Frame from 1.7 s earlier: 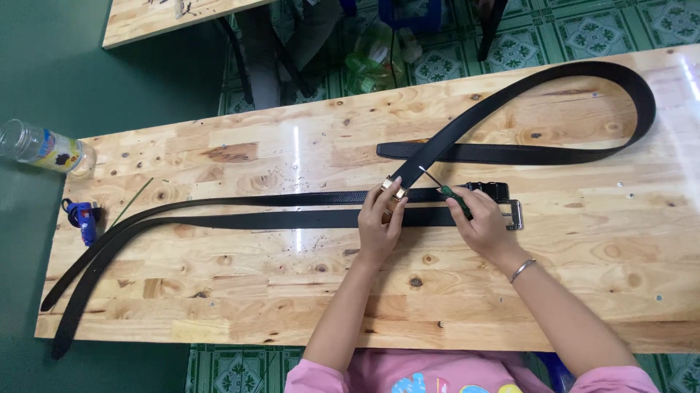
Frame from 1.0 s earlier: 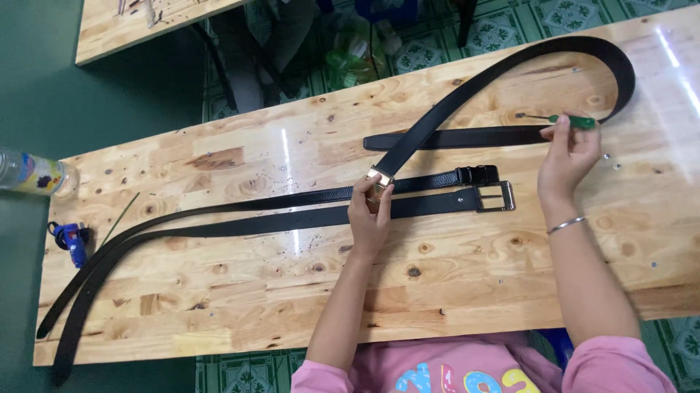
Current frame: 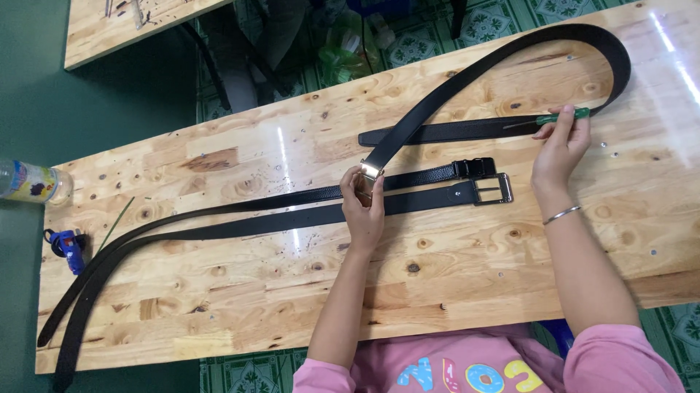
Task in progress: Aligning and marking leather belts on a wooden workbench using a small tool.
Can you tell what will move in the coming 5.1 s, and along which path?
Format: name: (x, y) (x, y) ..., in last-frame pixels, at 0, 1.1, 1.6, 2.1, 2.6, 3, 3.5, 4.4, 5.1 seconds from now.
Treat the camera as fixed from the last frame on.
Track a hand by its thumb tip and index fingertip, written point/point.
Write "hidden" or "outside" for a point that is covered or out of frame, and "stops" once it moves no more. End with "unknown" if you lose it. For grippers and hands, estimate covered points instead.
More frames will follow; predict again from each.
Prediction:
green-handled screwdriver: (550, 118) (550, 118) (552, 123) (552, 119) (555, 118) (551, 119) (530, 114) (540, 125) (414, 202)
right hand: (572, 109)/(559, 113) (573, 109)/(560, 115) (574, 111)/(561, 118) (575, 111)/(561, 115) (579, 111)/(566, 115) (573, 110)/(560, 113) (548, 108)/(538, 115) (546, 129)/(539, 123) (414, 211)/(406, 198)

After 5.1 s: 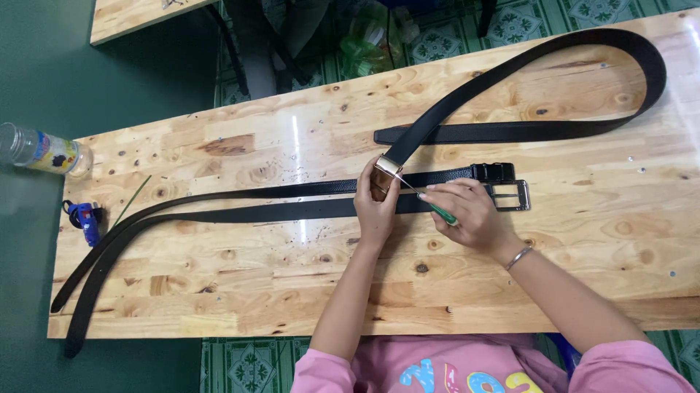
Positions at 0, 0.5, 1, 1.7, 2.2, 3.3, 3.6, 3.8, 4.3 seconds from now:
green-handled screwdriver: (431, 203) (440, 188) (450, 196) (451, 196) (470, 196) (570, 117) (564, 124) (567, 125) (576, 120)
black belt with gold buckle: (518, 63) (519, 60) (519, 59) (519, 59) (521, 58) (513, 57) (506, 63) stops
left hand: (402, 175)/(378, 155) (405, 182)/(386, 160) (422, 193)/(404, 170) (430, 195)/(407, 172) (410, 178)/(415, 185) (396, 175)/(377, 162) (381, 172)/(359, 154) (373, 173)/(356, 154) (374, 176)/(375, 155)
right hand: (429, 212)/(423, 198) (440, 195)/(434, 183) (446, 200)/(447, 197) (455, 185)/(456, 207) (457, 185)/(459, 194) (565, 126)/(579, 106) (556, 122)/(559, 116) (559, 119)/(557, 118) (581, 118)/(576, 116)

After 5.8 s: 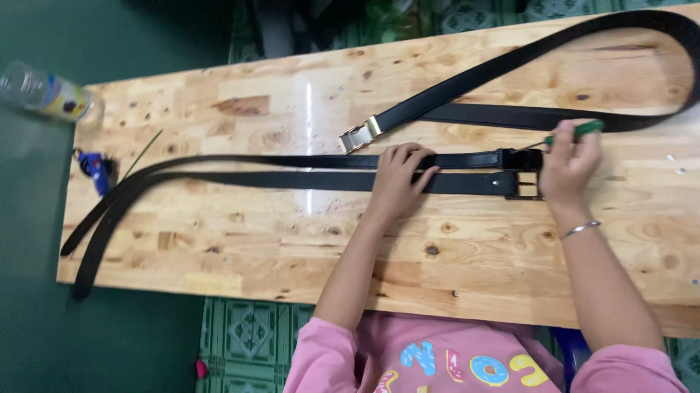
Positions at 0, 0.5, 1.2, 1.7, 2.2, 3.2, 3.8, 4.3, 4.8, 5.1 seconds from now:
green-handled screwdriver: (562, 136) (563, 135) (560, 135) (559, 136) (552, 136) (557, 132) (549, 139) (566, 135) (535, 149) (538, 149)
left hand: (436, 167)/(432, 152) (435, 168)/(431, 153) (434, 167)/(432, 153) (445, 174)/(448, 153) (483, 208)/(486, 166) (482, 207)/(485, 166) (450, 171)/(456, 148) (446, 170)/(459, 154) (471, 197)/(472, 184) (471, 197)/(473, 183)
right hand: (568, 124)/(561, 130) (575, 118)/(571, 126) (572, 117)/(565, 127) (569, 116)/(565, 133) (557, 117)/(553, 130) (557, 116)/(555, 127) (553, 119)/(551, 132) (576, 116)/(568, 127) (520, 140)/(522, 157) (525, 139)/(526, 155)

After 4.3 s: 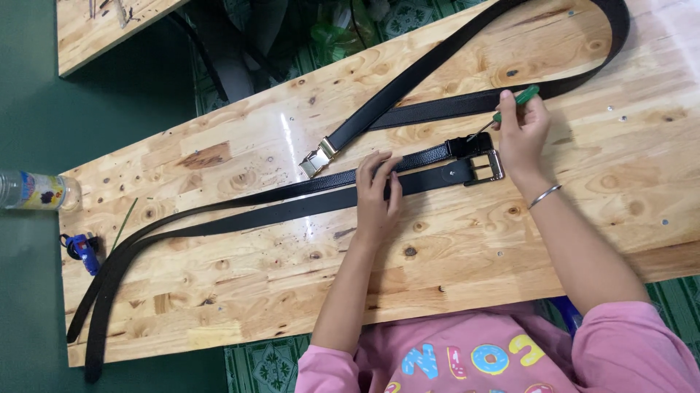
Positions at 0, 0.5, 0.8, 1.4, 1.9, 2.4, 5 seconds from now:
green-handled screwdriver: (502, 114) (473, 134) (476, 134) (472, 139) (470, 141) (468, 143) (507, 108)
left hand: (396, 175)/(402, 158) (428, 194)/(426, 181) stops
right hand: (505, 94)/(502, 106) (457, 130)/(465, 145) (461, 127)/(468, 142) (457, 134)/(464, 145) (453, 137)/(464, 146) (450, 139)/(464, 147) (504, 89)/(502, 105)

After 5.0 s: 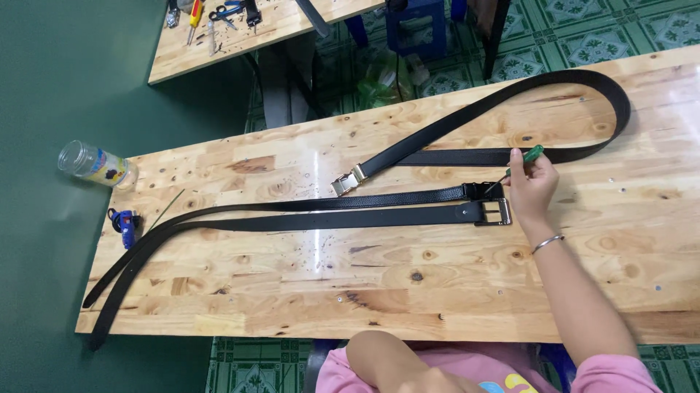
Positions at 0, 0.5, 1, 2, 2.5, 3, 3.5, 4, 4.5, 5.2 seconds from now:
green-handled screwdriver: (516, 167) (514, 169) (515, 171) (502, 171) (502, 172) (504, 172) (492, 178) (488, 181) (486, 185) (483, 187)
right hand: (516, 151)/(513, 164) (515, 151)/(512, 162) (514, 155)/(514, 165) (503, 155)/(504, 159) (507, 157)/(518, 144) (508, 157)/(517, 148) (494, 162)/(502, 153) (486, 167)/(492, 156) (486, 170)/(487, 161) (480, 173)/(483, 162)

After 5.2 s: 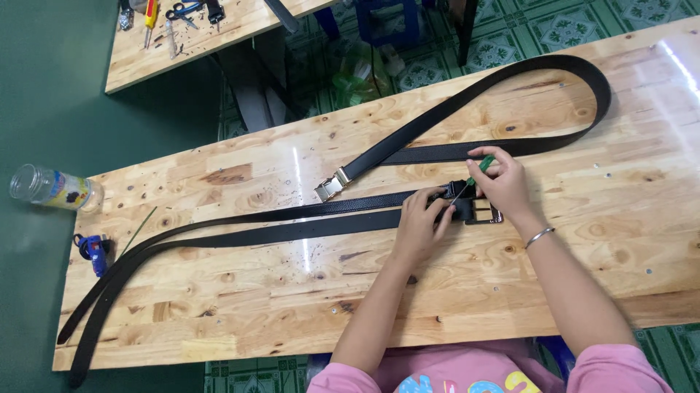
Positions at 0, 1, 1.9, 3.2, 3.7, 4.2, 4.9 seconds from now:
green-handled screwdriver: (472, 179) (472, 177) (465, 173) (494, 163) (496, 162) (498, 161) (504, 157)
left hand: (453, 208)/(447, 207) (445, 203)/(447, 207) (442, 203)/(444, 214) (454, 207)/(459, 187) (457, 209)/(462, 188) (450, 206)/(453, 186) (453, 207)/(455, 189)
right hand: (469, 165)/(470, 153) (475, 167)/(478, 146) (474, 158)/(469, 154) (501, 142)/(510, 150) (502, 140)/(509, 150) (508, 139)/(512, 148) (516, 136)/(516, 146)

